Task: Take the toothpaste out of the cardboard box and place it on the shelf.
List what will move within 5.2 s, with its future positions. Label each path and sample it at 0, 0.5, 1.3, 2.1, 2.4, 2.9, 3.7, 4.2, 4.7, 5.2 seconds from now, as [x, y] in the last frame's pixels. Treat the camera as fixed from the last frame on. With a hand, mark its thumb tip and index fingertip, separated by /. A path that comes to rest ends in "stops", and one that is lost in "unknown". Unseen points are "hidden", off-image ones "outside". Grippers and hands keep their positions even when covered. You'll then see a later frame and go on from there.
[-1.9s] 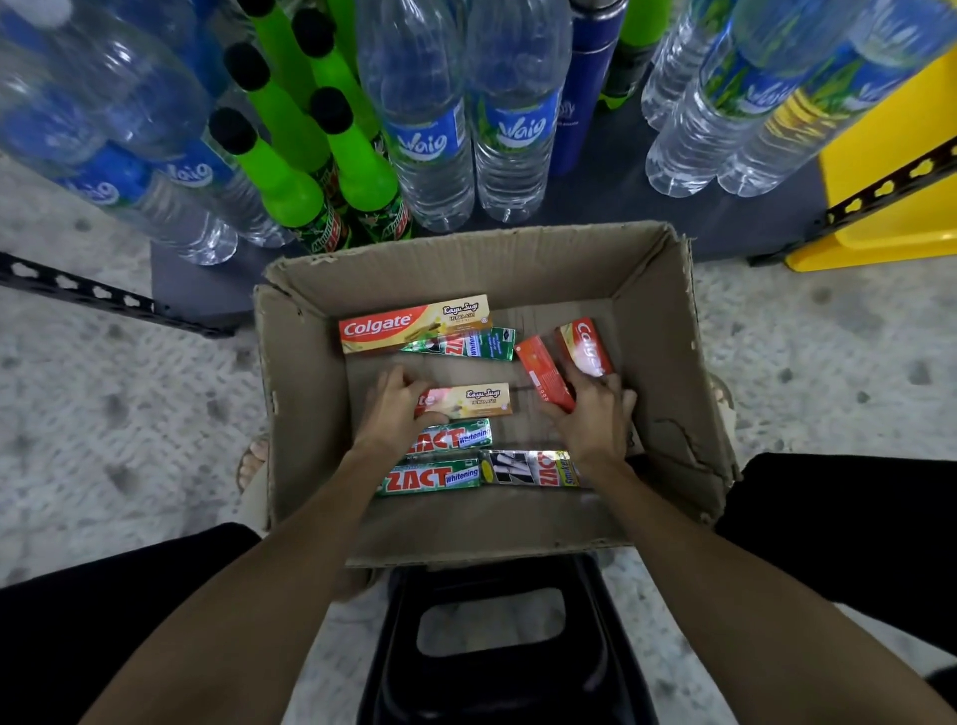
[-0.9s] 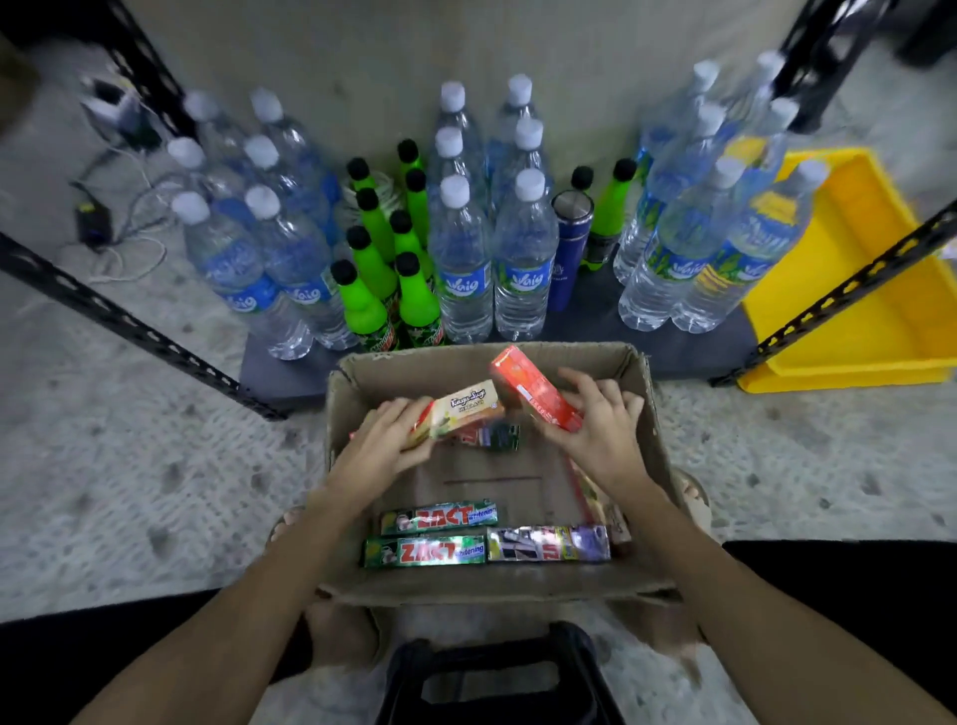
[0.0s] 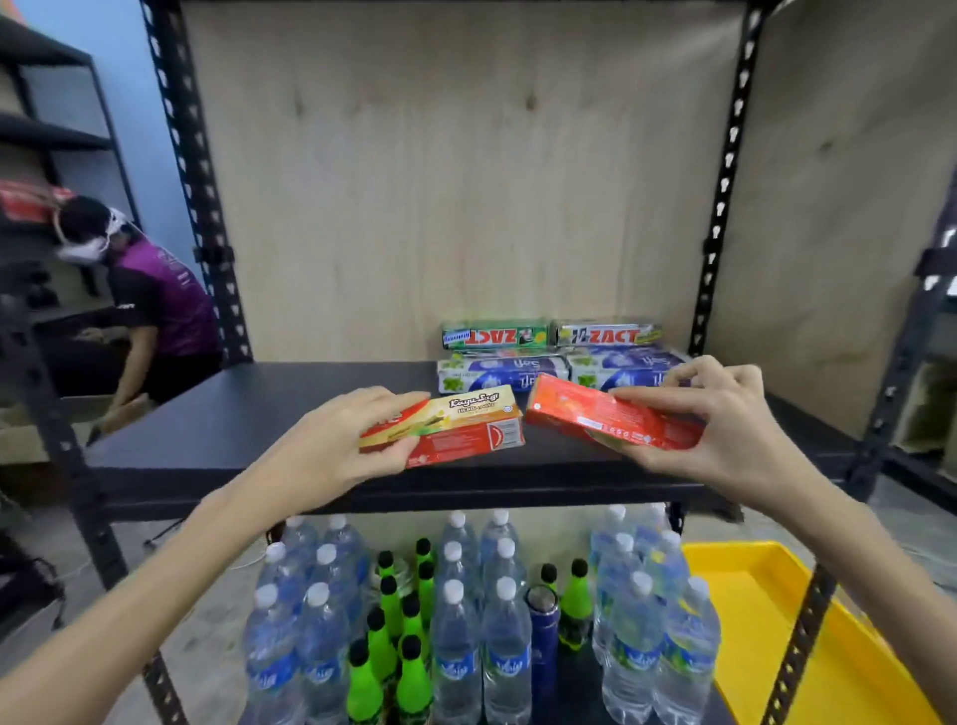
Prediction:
red and cream Colgate toothpaste box: [426, 432] [477, 411] [508, 384] [499, 388] stops
red and cream Colgate toothpaste box: [618, 420] [616, 410] [623, 384] [638, 384] stops
red and cream Colgate toothpaste box: outside outside outside outside outside outside outside outside outside [621, 552]
green Zact toothpaste box: outside outside outside outside outside outside outside outside outside [409, 566]
left hand: [413, 442]/[427, 395] [473, 407]/[481, 382] [511, 392]/[498, 342] [531, 395]/[518, 355] [506, 548]/[488, 510] outside outside outside outside [449, 588]/[452, 527]
right hand: [628, 450]/[615, 391] [619, 419]/[625, 361] [629, 392]/[633, 353] [572, 415]/[581, 375] [526, 554]/[541, 502] outside outside outside outside/[559, 714] [641, 581]/[621, 509]

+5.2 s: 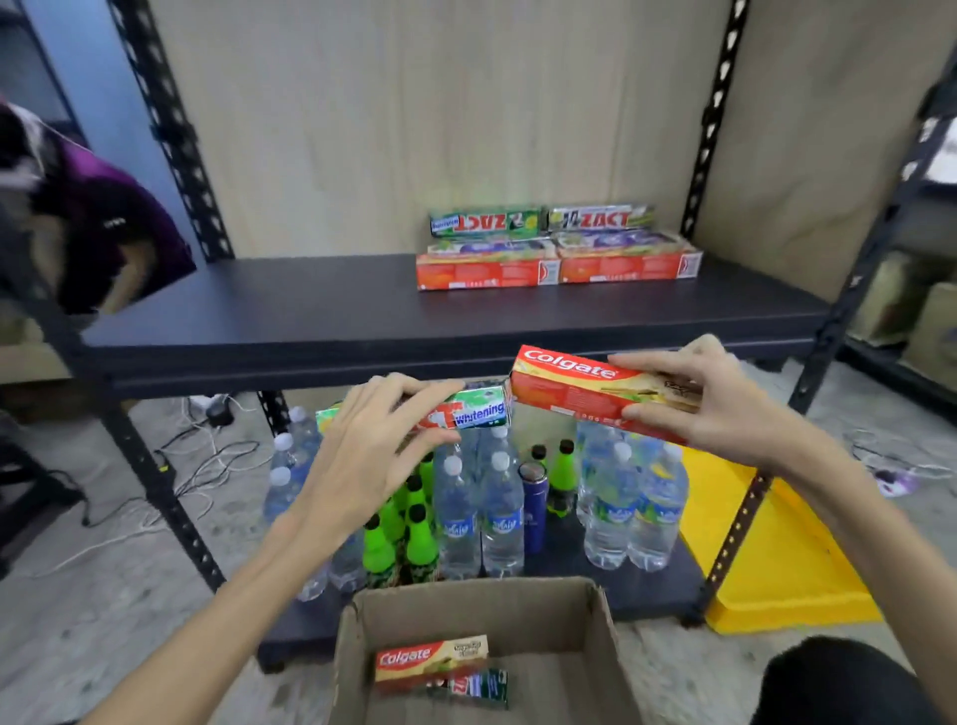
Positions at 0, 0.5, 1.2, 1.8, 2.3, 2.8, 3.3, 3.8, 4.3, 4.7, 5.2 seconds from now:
red and cream Colgate toothpaste box: [609, 393] [615, 238] [589, 217] [588, 221] [596, 218] stops
green Zact toothpaste box: [414, 413] [441, 226] [473, 220] stops
left hand: [452, 430]/[452, 379] [477, 240]/[473, 205] [503, 228]/[501, 208] [512, 227]/[502, 206] [510, 222]/[503, 201] [518, 351]/[497, 307] [464, 645]/[448, 593] outside outside outside outside/[419, 717]
right hand: [625, 413]/[609, 356] [634, 246]/[624, 206] [603, 218]/[591, 201] [602, 217]/[597, 194] [582, 223]/[591, 205] [561, 346]/[573, 310] [524, 661]/[538, 605] outside/[524, 721] outside outside/[538, 698] outside/[527, 716]

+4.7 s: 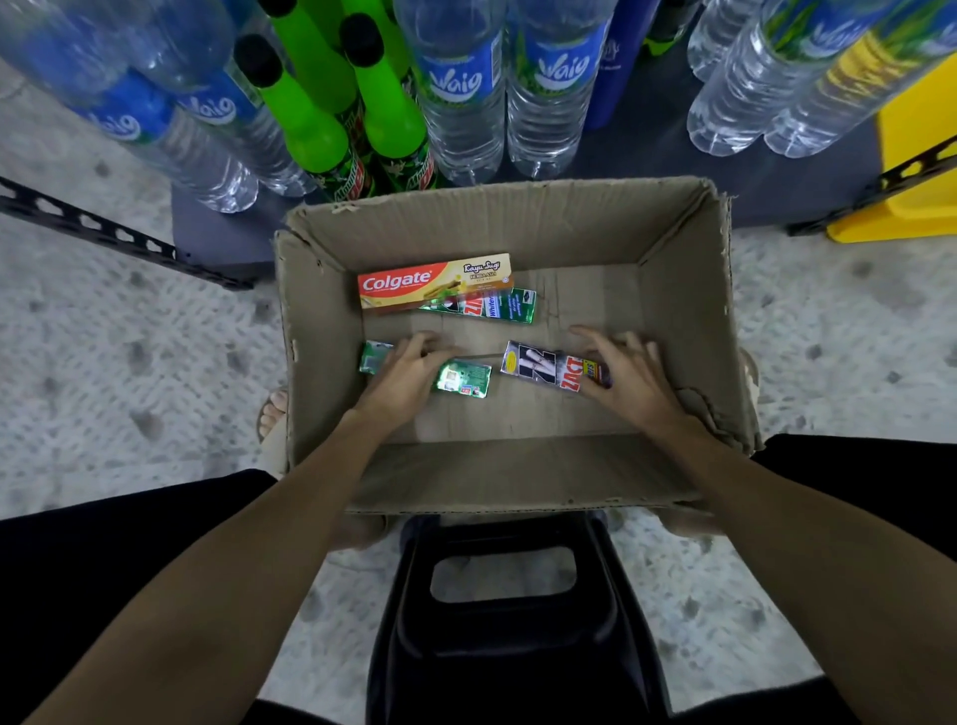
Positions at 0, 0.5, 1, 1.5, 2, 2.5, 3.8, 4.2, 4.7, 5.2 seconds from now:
green Zact toothpaste box: [426, 369] [431, 369] [426, 319] hidden hidden hidden hidden hidden hidden hidden
black and silver Zact toothpaste box: [559, 369] [559, 364] [612, 286] hidden hidden hidden hidden hidden hidden hidden
left hand: [427, 374]/[457, 349] [406, 389]/[427, 341] [417, 332]/[416, 280] unknown
right hand: [579, 380]/[575, 327] [574, 385]/[559, 342] [627, 301]/[615, 243] unknown

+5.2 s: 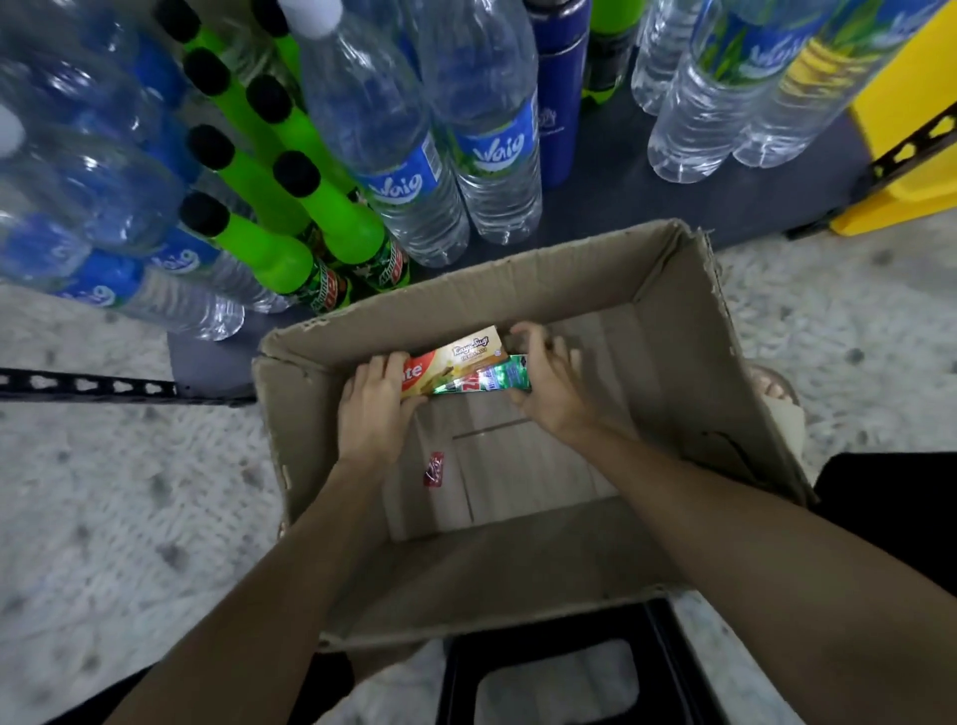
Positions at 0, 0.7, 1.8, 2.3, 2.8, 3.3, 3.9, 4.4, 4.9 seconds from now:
red and cream Colgate toothpaste box: [438, 366] [485, 476] [470, 468] [274, 588] hidden hidden hidden hidden hidden
green Zact toothpaste box: [476, 378] [513, 405] [510, 384] [533, 228] hidden hidden hidden hidden hidden
left hand: [421, 399]/[405, 364] [460, 498]/[455, 459] [459, 499]/[444, 445] [320, 560]/[257, 440] unknown
right hand: [514, 392]/[516, 334] [560, 413]/[547, 367] [548, 420]/[539, 363] [649, 346]/[630, 195] unknown

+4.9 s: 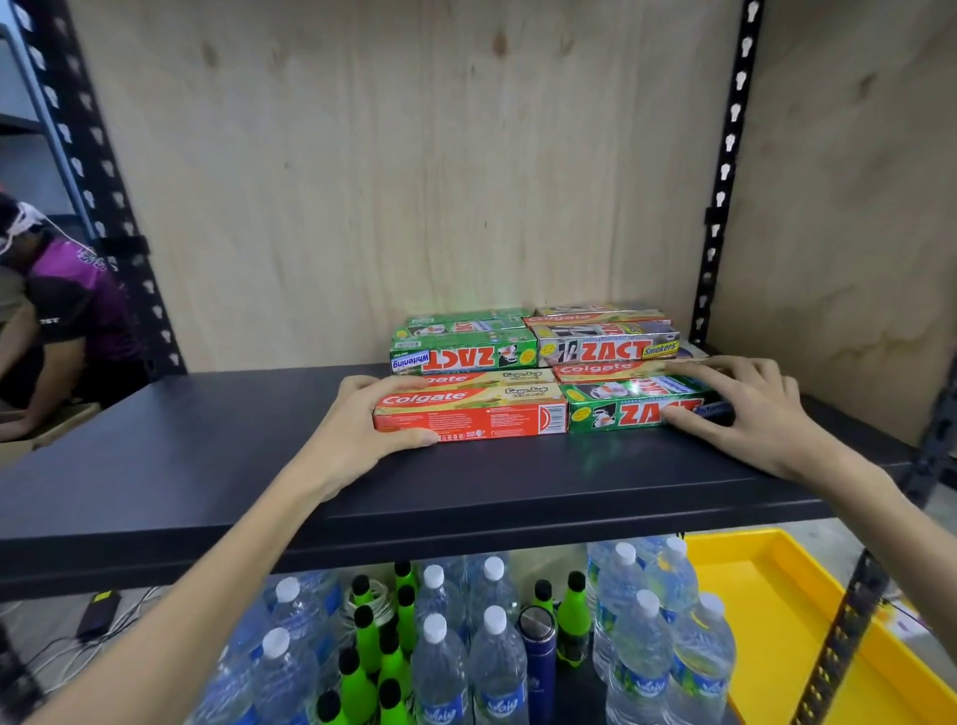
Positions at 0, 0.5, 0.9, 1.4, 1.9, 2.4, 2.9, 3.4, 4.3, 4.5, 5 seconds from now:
red and cream Colgate toothpaste box: [473, 380] [473, 380] [473, 380] [473, 380] [473, 380] [473, 380] [473, 380] [473, 380] [469, 396] [468, 395] [353, 407]
red and cream Colgate toothpaste box: [470, 413] [479, 411] [479, 411] [478, 410] [396, 427] [228, 400] [239, 365] [240, 363] stops
green Zact toothpaste box: [646, 402] [636, 404] [634, 403] [639, 402] [668, 404] stops
left hand: [436, 434]/[428, 380] [454, 430]/[435, 374] [452, 431]/[432, 375] [448, 430]/[429, 379] [350, 443]/[335, 405] [176, 416]/[169, 382] [196, 381]/[172, 356] [201, 376]/[182, 351] [416, 408]/[396, 363] [414, 406]/[392, 364] [277, 421]/[269, 384]
right hand: [669, 409]/[672, 362] [677, 411]/[672, 363] [677, 411]/[673, 364] [587, 432]/[583, 378] [463, 433]/[450, 396] [282, 408]/[280, 371] [286, 370]/[291, 341] [284, 366]/[293, 330] [503, 408]/[542, 371] [510, 410]/[550, 381] [432, 415]/[445, 367]

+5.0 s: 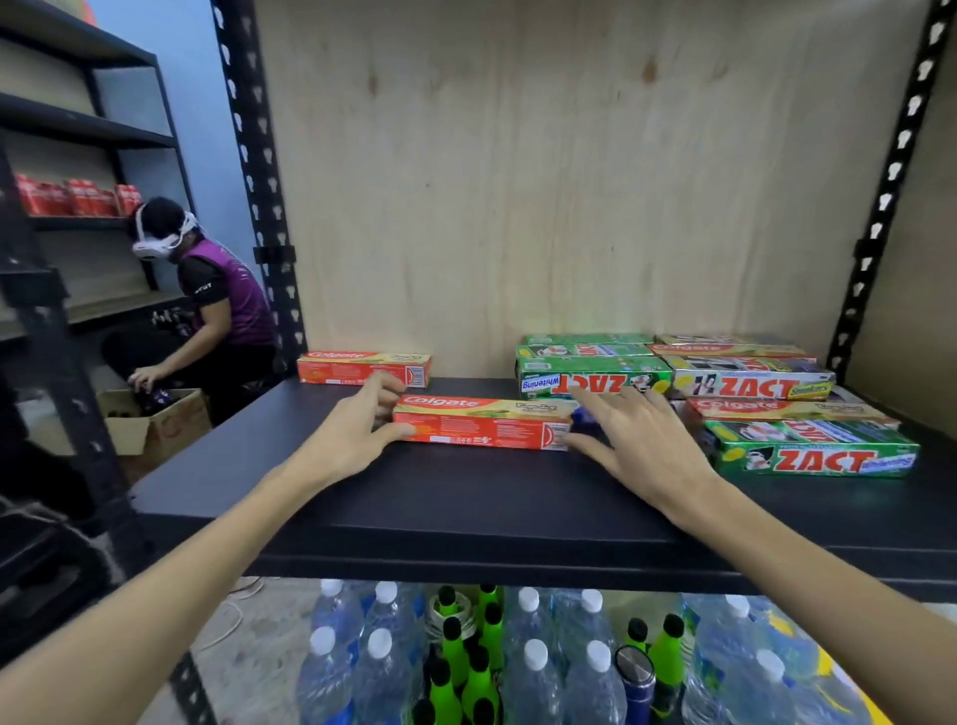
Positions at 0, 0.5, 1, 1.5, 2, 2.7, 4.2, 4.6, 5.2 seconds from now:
red and cream Colgate toothpaste box: [483, 423] [357, 395] [355, 380] stops
red and cream Colgate toothpaste box: [790, 413] [790, 413] [790, 413] [790, 413] [790, 413] [790, 413] [664, 393] [459, 417] [349, 396]
left hand: [413, 430]/[407, 393] [288, 407]/[287, 376] [308, 389]/[298, 367] [315, 387]/[306, 364] [323, 395]/[296, 340] [595, 410]/[583, 384] [632, 388]/[609, 373] [399, 409]/[382, 397] [304, 407]/[279, 383]
right hand: [566, 439]/[578, 391] [401, 408]/[412, 355] [391, 391]/[412, 365] [393, 389]/[418, 348] [397, 390]/[423, 363] [640, 429]/[655, 393] [745, 402]/[775, 372] [512, 435]/[537, 407] [367, 409]/[395, 377]

